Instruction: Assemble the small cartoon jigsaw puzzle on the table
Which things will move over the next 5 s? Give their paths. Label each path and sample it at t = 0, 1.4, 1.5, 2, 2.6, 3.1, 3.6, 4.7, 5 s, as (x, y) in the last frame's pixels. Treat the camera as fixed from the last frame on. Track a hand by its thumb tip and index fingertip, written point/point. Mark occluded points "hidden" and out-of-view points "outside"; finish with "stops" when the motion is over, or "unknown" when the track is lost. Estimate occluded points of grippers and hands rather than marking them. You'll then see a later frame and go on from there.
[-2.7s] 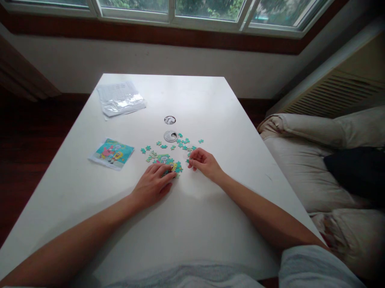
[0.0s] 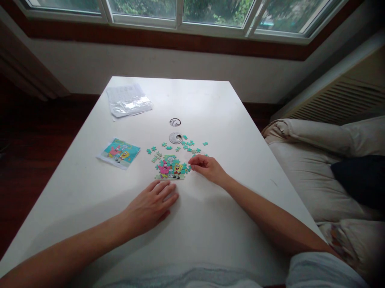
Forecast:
partly assembled cartoon puzzle: (171, 169) (171, 169) (171, 169) (171, 169) (171, 169) (172, 168) (172, 167) (179, 170) (180, 170)
small green jigsaw piece: (189, 165) (156, 169) (157, 169) hidden hidden hidden hidden hidden hidden
left hand: (168, 210)/(178, 197) (164, 200)/(170, 189) (164, 200)/(170, 189) (164, 198)/(170, 187) (155, 186)/(160, 173) (156, 186)/(164, 176) (157, 187)/(164, 177) (162, 190)/(170, 178) (163, 191)/(170, 179)
right hand: (190, 168)/(189, 165) (160, 169)/(157, 171) (160, 169)/(157, 171) (158, 169)/(157, 171) (184, 166)/(180, 168) (200, 154)/(197, 153) (202, 152)/(199, 151) (213, 145)/(209, 145) (211, 145)/(208, 144)

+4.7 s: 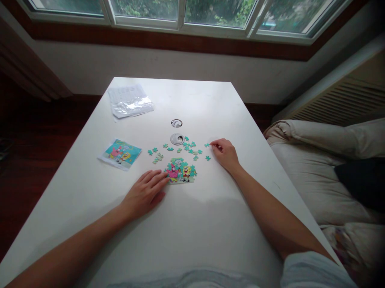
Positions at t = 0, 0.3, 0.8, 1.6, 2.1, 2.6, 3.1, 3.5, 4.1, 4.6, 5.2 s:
left hand: (163, 192)/(171, 180) (164, 192)/(171, 180) (164, 192)/(172, 180) (163, 190)/(170, 177) (163, 190)/(170, 176) (159, 182)/(165, 167) (162, 183)/(165, 167) (159, 175)/(161, 159) (155, 158)/(158, 156) (153, 160)/(155, 160) (152, 162)/(155, 161)
right hand: (214, 147)/(211, 146) (212, 146)/(209, 145) (212, 146)/(209, 145) (210, 148)/(209, 147) (210, 149)/(207, 145) (207, 150)/(203, 149) stops

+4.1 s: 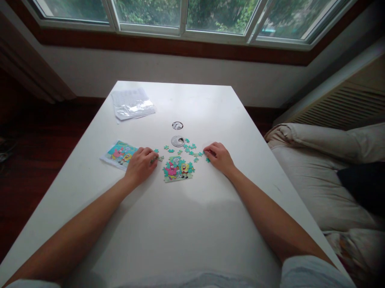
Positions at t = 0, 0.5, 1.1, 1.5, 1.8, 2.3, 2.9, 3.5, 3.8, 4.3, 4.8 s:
pale green jigsaw edge piece: (154, 161) (154, 162) (154, 164) (158, 169) (162, 174) (164, 176) (164, 177) (164, 179) hidden hidden hidden
left hand: (157, 159)/(159, 157) (154, 161)/(156, 161) (154, 163)/(156, 162) (157, 169)/(160, 168) (162, 176)/(162, 175) (162, 176)/(164, 176) (162, 179)/(164, 178) (156, 181)/(158, 179) (158, 189)/(164, 185) (159, 187)/(165, 185) (160, 186)/(166, 181)
right hand: (207, 152)/(204, 153) (206, 152)/(204, 152) (207, 152)/(204, 153) (207, 152)/(205, 153) (207, 152)/(205, 152) (207, 152)/(204, 153) (206, 153)/(204, 154) (204, 154)/(201, 155) (191, 168)/(187, 167) (190, 173)/(183, 171) (189, 174)/(183, 171)

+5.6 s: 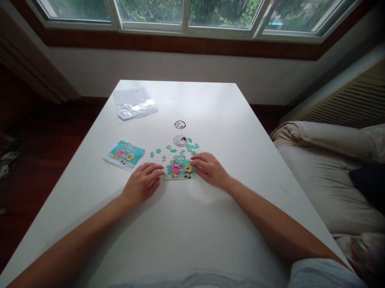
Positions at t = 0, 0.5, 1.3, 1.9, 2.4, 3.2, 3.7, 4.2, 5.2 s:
small teal jigsaw piece: hidden hidden (203, 155) (200, 156) (199, 159) (195, 167) hidden hidden hidden
left hand: (158, 178)/(166, 175) (164, 178)/(168, 162) (158, 175)/(164, 168) (171, 194)/(180, 183) (169, 190)/(177, 183) stops
right hand: (194, 168)/(189, 166) (207, 153)/(204, 154) (210, 152)/(206, 152) (199, 158)/(198, 155) (201, 159)/(198, 159) (200, 170)/(198, 170) (185, 170)/(182, 165) (194, 168)/(194, 169) (194, 173)/(189, 175)

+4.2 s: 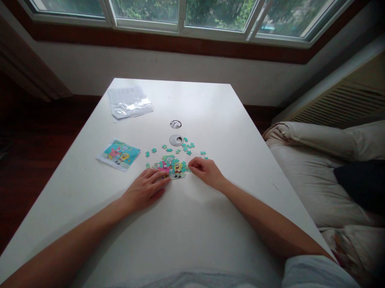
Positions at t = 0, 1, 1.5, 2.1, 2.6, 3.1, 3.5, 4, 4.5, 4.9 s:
partly assembled cartoon puzzle: (171, 168) (171, 168) (171, 168) (171, 168) (171, 168) (171, 168) (175, 175) stops
pale green jigsaw piece: hidden hidden hidden hidden hidden hidden (155, 164) (155, 164) (154, 167) (157, 174)
left hand: (163, 189)/(171, 181) (163, 189)/(172, 181) (163, 188)/(172, 180) (163, 189)/(172, 180) (162, 189)/(171, 181) (162, 189)/(172, 181) (164, 195)/(174, 189) (153, 171)/(158, 165) (153, 169)/(156, 167) (155, 173)/(156, 174)
right hand: (189, 167)/(190, 168) (189, 172)/(184, 174) (191, 177)/(189, 175) (192, 175)/(192, 172) (198, 172)/(193, 168) (196, 173)/(192, 171) (199, 170)/(204, 172) (197, 164)/(203, 169) (193, 167)/(198, 172) (188, 171)/(191, 175)

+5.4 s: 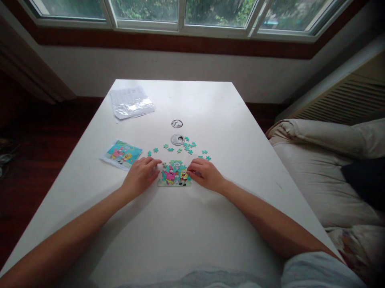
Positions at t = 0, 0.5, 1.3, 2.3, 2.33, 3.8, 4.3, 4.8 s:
partly assembled cartoon puzzle: (175, 174) (175, 174) (175, 174) (175, 164) (175, 164) (174, 158) stops
left hand: (158, 170)/(162, 164) (162, 163)/(163, 163) (148, 178)/(153, 172) (170, 181)/(176, 178) (171, 180)/(176, 177) (170, 174)/(177, 166) stops
right hand: (187, 172)/(190, 175) (189, 169)/(192, 174) (185, 185)/(181, 179) (186, 195)/(183, 197) (188, 192)/(184, 194) (190, 172)/(187, 171) (187, 166)/(186, 166) (188, 163)/(189, 165)

